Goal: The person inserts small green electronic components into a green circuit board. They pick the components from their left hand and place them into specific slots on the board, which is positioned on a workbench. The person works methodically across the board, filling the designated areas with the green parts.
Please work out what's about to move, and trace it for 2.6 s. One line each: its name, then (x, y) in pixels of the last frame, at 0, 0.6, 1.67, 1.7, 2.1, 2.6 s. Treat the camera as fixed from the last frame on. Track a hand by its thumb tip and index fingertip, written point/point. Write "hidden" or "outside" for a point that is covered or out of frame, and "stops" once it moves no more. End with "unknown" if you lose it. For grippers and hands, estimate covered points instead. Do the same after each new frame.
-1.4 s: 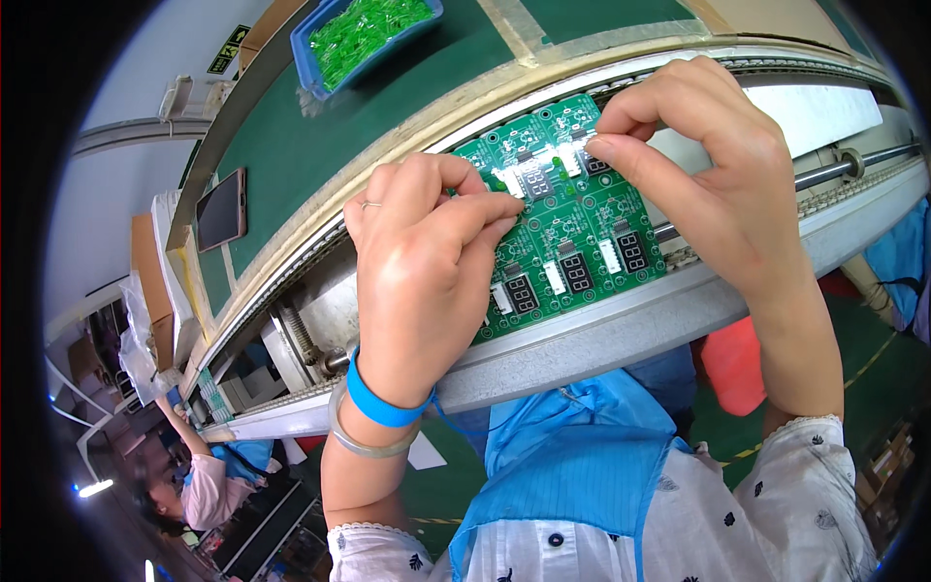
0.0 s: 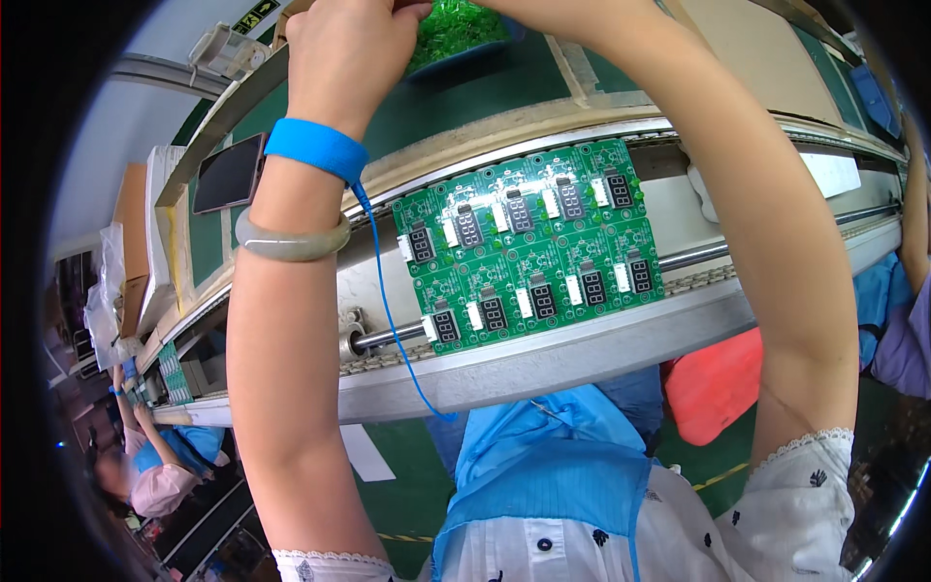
small green LED: hidden (680, 179) (631, 197) stops
small green LED: hidden hidden (571, 209) (570, 209) (563, 208) (542, 214)
left hand: (417, 6)/outside (566, 213)/(582, 192) (547, 229)/(554, 207) (546, 229)/(554, 208) (542, 220)/(548, 196) (409, 228)/(417, 200)
right hand: outside (690, 178)/(676, 157) (665, 208)/(654, 181) (664, 208)/(652, 179) (668, 197)/(666, 155) (453, 20)/(455, 10)

